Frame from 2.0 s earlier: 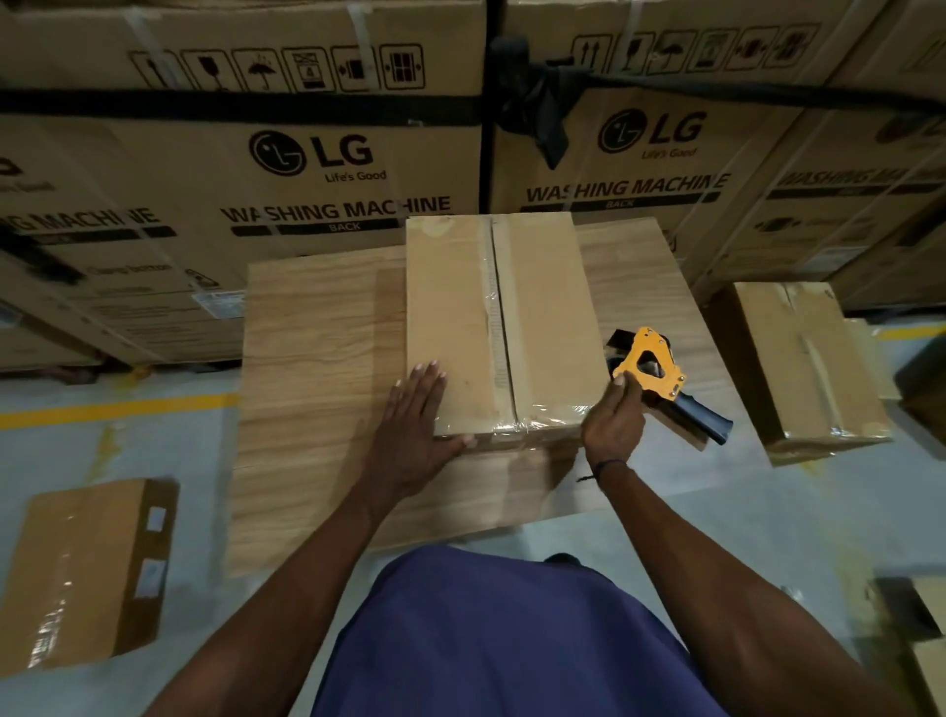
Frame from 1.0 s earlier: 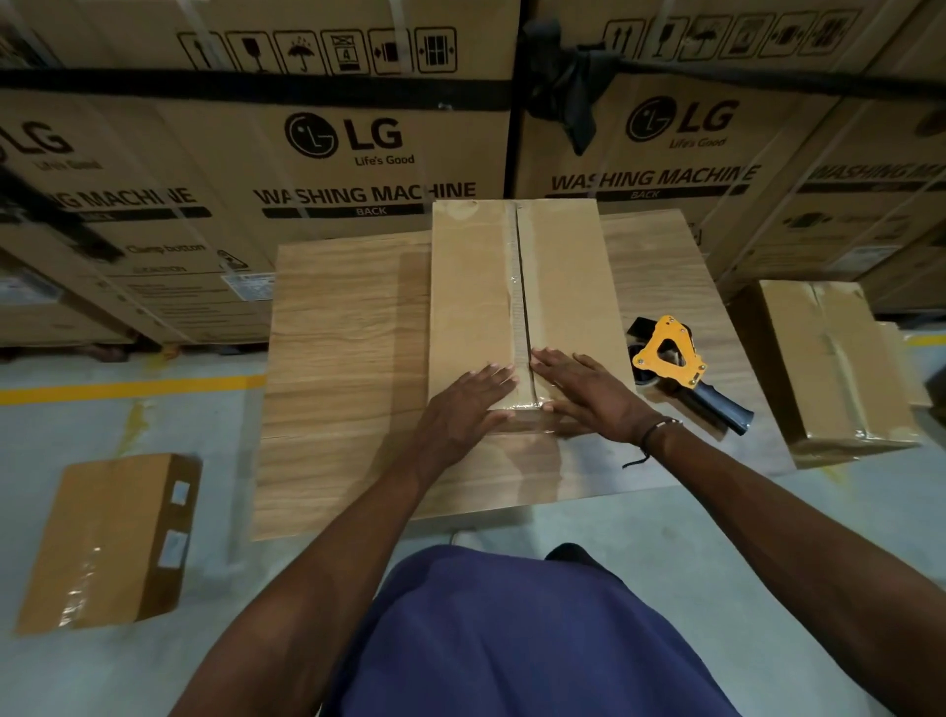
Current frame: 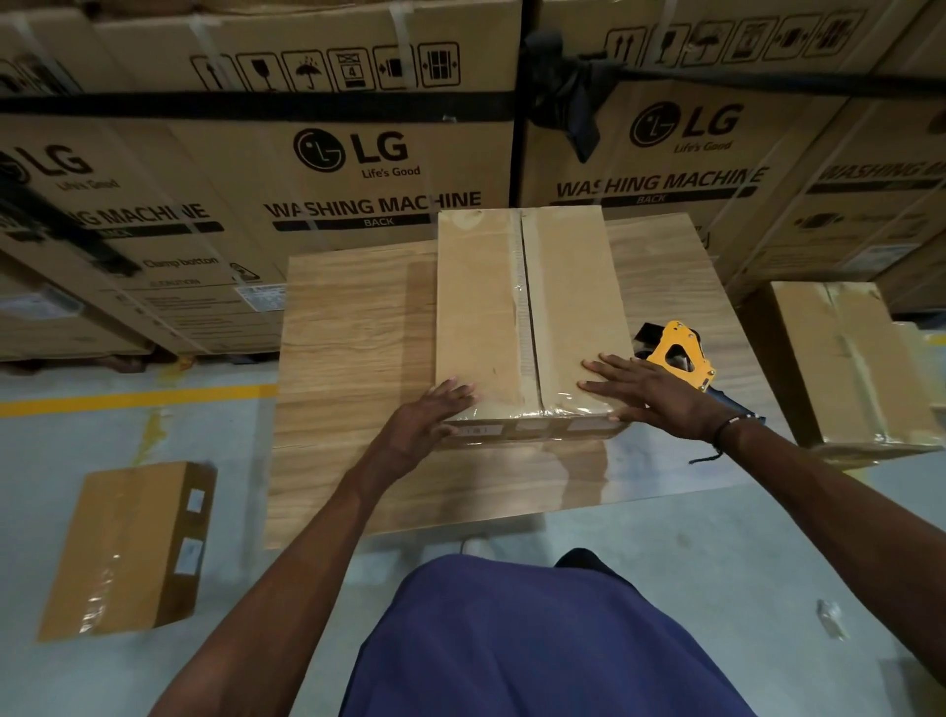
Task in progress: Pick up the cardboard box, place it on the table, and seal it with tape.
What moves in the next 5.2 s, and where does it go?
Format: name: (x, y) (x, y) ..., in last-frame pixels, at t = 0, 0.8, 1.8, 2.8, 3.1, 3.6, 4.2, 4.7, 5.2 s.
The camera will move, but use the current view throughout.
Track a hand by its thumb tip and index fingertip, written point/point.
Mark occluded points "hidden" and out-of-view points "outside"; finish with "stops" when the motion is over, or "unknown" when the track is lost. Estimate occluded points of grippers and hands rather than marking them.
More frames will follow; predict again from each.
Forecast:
pale tan cardboard box: (529, 313) (530, 311) (532, 313) (533, 333) (529, 334) (634, 217) outside outside outside
left hand: (459, 424)/(472, 394) (519, 398)/(463, 366) (445, 425)/(434, 380) (469, 315)/(445, 314) (458, 320)/(442, 310) (547, 185)/(527, 167) outside outside outside
right hand: (609, 410)/(584, 376) (553, 394)/(626, 354) (616, 421)/(631, 370) (599, 307)/(620, 302) (600, 308)/(608, 301) (774, 207)/(770, 194) outside outside outside

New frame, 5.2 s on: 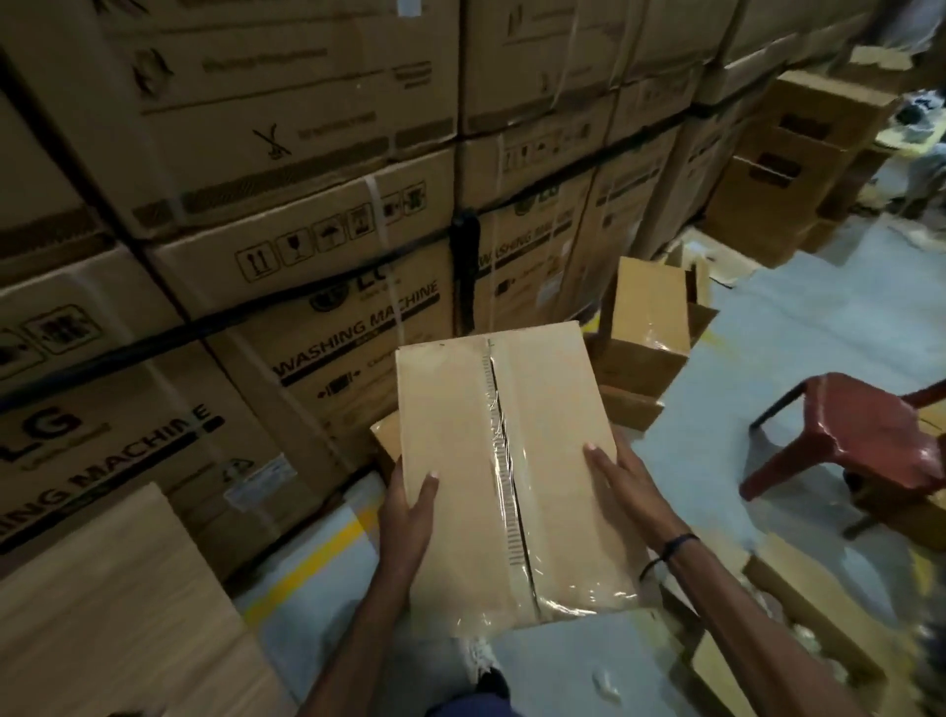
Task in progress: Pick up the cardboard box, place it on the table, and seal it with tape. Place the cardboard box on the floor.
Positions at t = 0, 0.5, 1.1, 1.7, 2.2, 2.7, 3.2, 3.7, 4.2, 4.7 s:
pale tan cardboard box: (510, 476) (473, 426) (445, 437) stops
left hand: (434, 476)/(422, 456) (418, 442)/(394, 441) (414, 448)/(394, 457) (409, 460)/(394, 461) (393, 519)/(390, 508) outside unknown
right hand: (589, 439)/(596, 419) (510, 381)/(508, 375) (471, 397)/(469, 391) (475, 393)/(473, 384) (444, 415)/(435, 420) outside outside unknown

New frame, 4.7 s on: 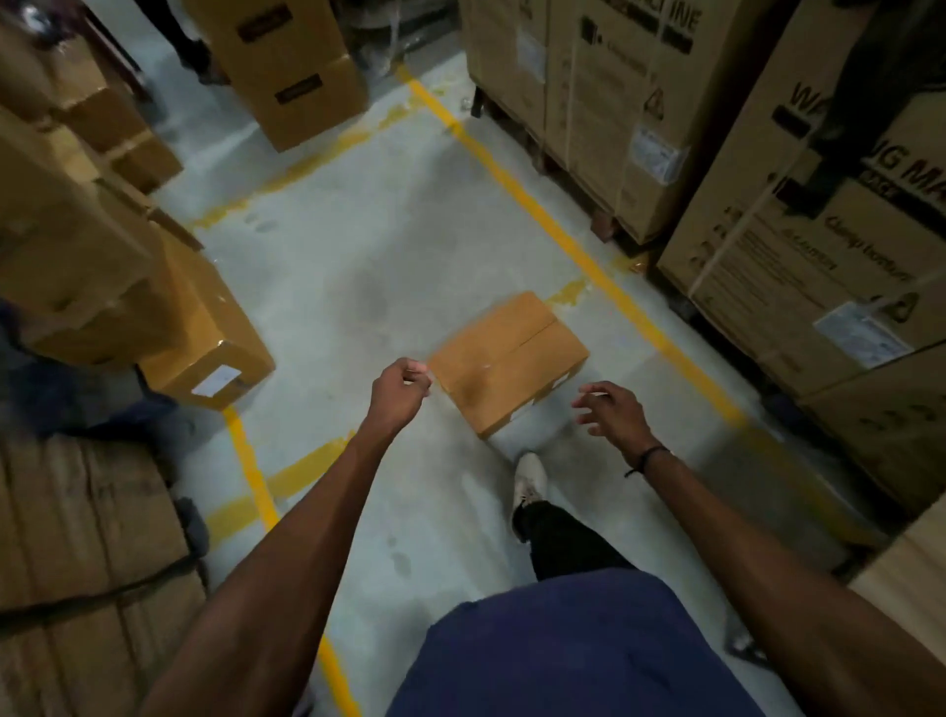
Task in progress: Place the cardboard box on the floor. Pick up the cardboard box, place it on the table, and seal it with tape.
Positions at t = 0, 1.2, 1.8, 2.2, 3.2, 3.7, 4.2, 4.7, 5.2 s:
orange-brown cardboard box: (506, 361) (509, 357) (501, 363) (528, 306) outside outside outside outside outside
left hand: (424, 381)/(427, 376) (479, 341)/(469, 322) (473, 345)/(471, 328) (488, 285)/(485, 259) (875, 397)/(921, 284) outside outside outside outside
right hand: (587, 400)/(579, 398) (513, 387)/(538, 399) (508, 389)/(529, 395) (539, 339)/(571, 351) outside outside outside outside outside

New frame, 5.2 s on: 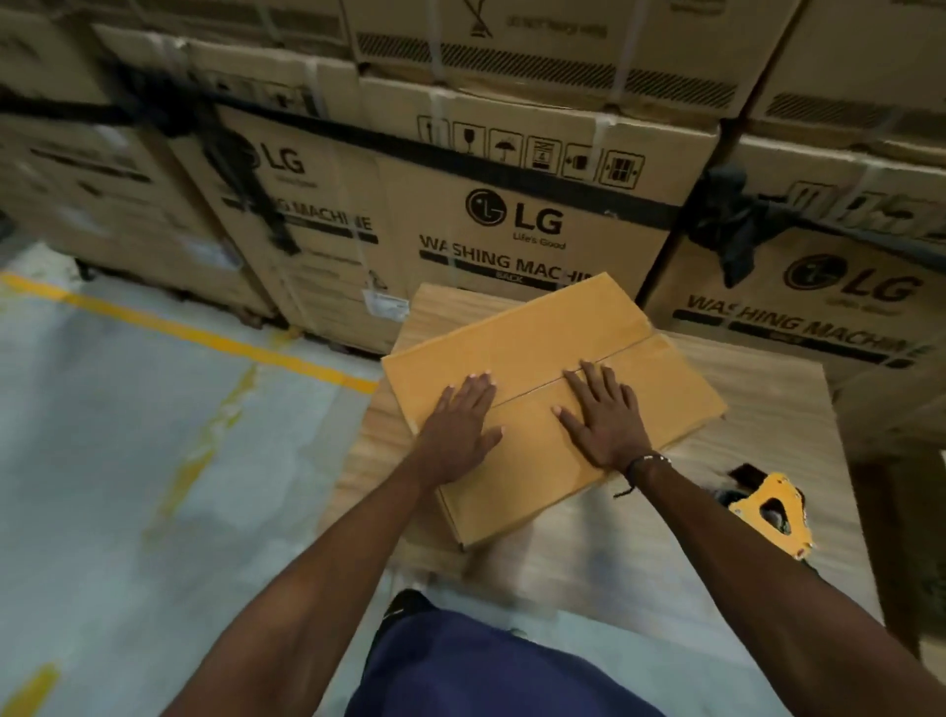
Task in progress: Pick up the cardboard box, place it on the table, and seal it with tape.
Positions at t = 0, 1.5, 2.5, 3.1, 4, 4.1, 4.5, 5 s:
orange-brown cardboard box: (544, 396) (572, 402) (561, 401) (563, 400) (585, 421) stops
yellow and black tape dispenser: (772, 517) (772, 517) (761, 506) (774, 493) (621, 318) (577, 319) (476, 317) (474, 335)
left hand: (500, 427)/(489, 385) (468, 349)/(431, 332) (674, 458)/(660, 408) (692, 465)/(676, 415) (572, 351)/(604, 373) (543, 359)/(558, 366) (436, 356)/(425, 345) (428, 363)/(421, 354)
right hand: (559, 406)/(569, 372) (569, 411)/(605, 390) (777, 520)/(782, 506) (793, 524)/(807, 558) (673, 314)/(652, 371) (627, 310)/(614, 369) (512, 299)/(516, 355) (503, 314)/(519, 363)

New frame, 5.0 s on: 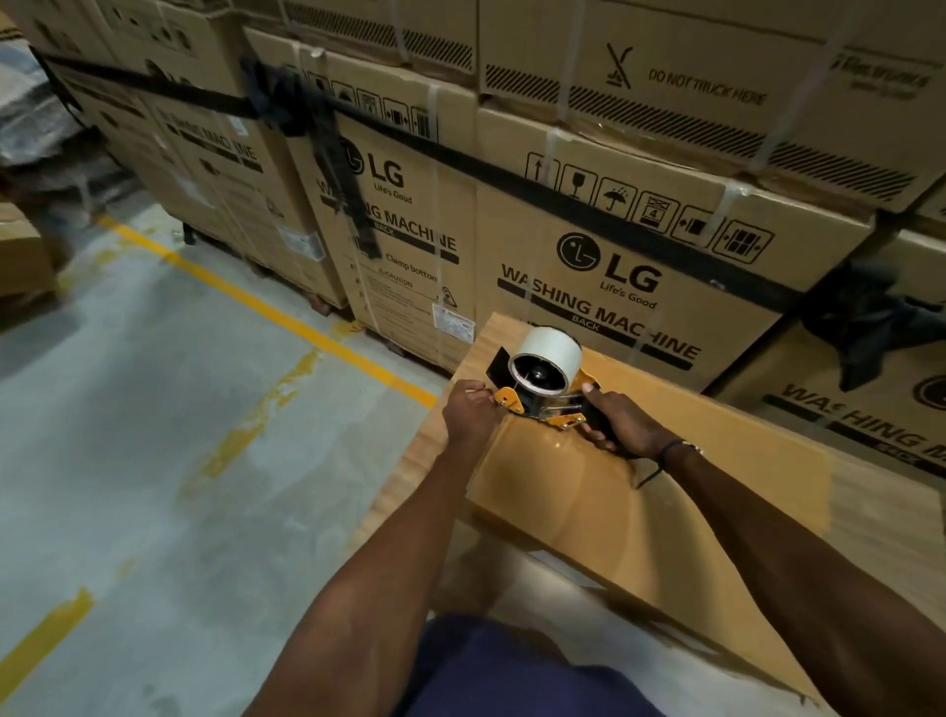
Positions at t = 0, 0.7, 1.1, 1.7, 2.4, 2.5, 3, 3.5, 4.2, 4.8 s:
orange-brown cardboard box: (650, 503) (651, 497) (656, 497) (651, 493) (662, 501) (664, 498) (654, 500) (642, 494) (631, 486) (638, 485)
yellow and black tape dispenser: (544, 389) (544, 395) (544, 394) (543, 395) (582, 412) (584, 412) (626, 436) (674, 456) (749, 496) (853, 546)
left hand: (490, 406)/(485, 395) (536, 447)/(500, 413) (533, 445)/(497, 410) (530, 446)/(502, 416) (530, 447)/(514, 410) (530, 447)/(514, 410) (530, 445)/(514, 407) (611, 487)/(590, 444) (662, 512)/(634, 461) (698, 532)/(665, 471)
right hand: (583, 379)/(590, 434) (576, 386)/(586, 438) (575, 387)/(584, 438) (579, 394)/(586, 445) (616, 410)/(622, 463) (618, 409)/(625, 463) (662, 425)/(676, 481) (708, 447)/(721, 503) (783, 488)/(794, 549) (902, 548)/(895, 600)

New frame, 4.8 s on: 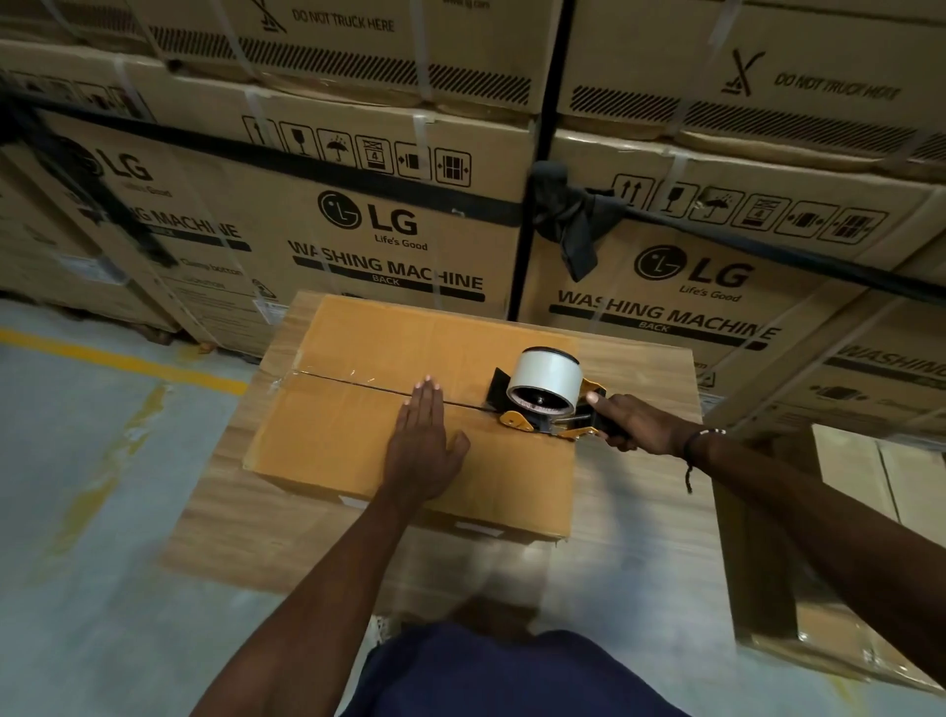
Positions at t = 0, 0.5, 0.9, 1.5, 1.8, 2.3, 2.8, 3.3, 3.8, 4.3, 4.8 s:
yellow and black tape dispenser: (547, 399) (572, 404) (612, 416) (628, 420) (631, 423) (612, 427) (638, 410) (623, 445) (632, 455) stops
left hand: (460, 433)/(433, 389) (533, 449)/(496, 399) (532, 448)/(495, 398) (573, 479)/(553, 413) (574, 479)/(554, 413) (573, 480)/(554, 414) (573, 481)/(554, 415) (572, 481)/(555, 413) (573, 465)/(555, 414) (484, 453)/(472, 402) (391, 451)/(354, 405)
right hand: (588, 390)/(606, 435) (613, 396)/(636, 438) (658, 413)/(669, 454) (667, 414)/(688, 459) (678, 413)/(693, 456) (659, 419)/(692, 460) (667, 402)/(690, 443) (633, 484)/(657, 499) (598, 434)/(598, 423) (558, 426)/(539, 450) (565, 430)/(551, 443)

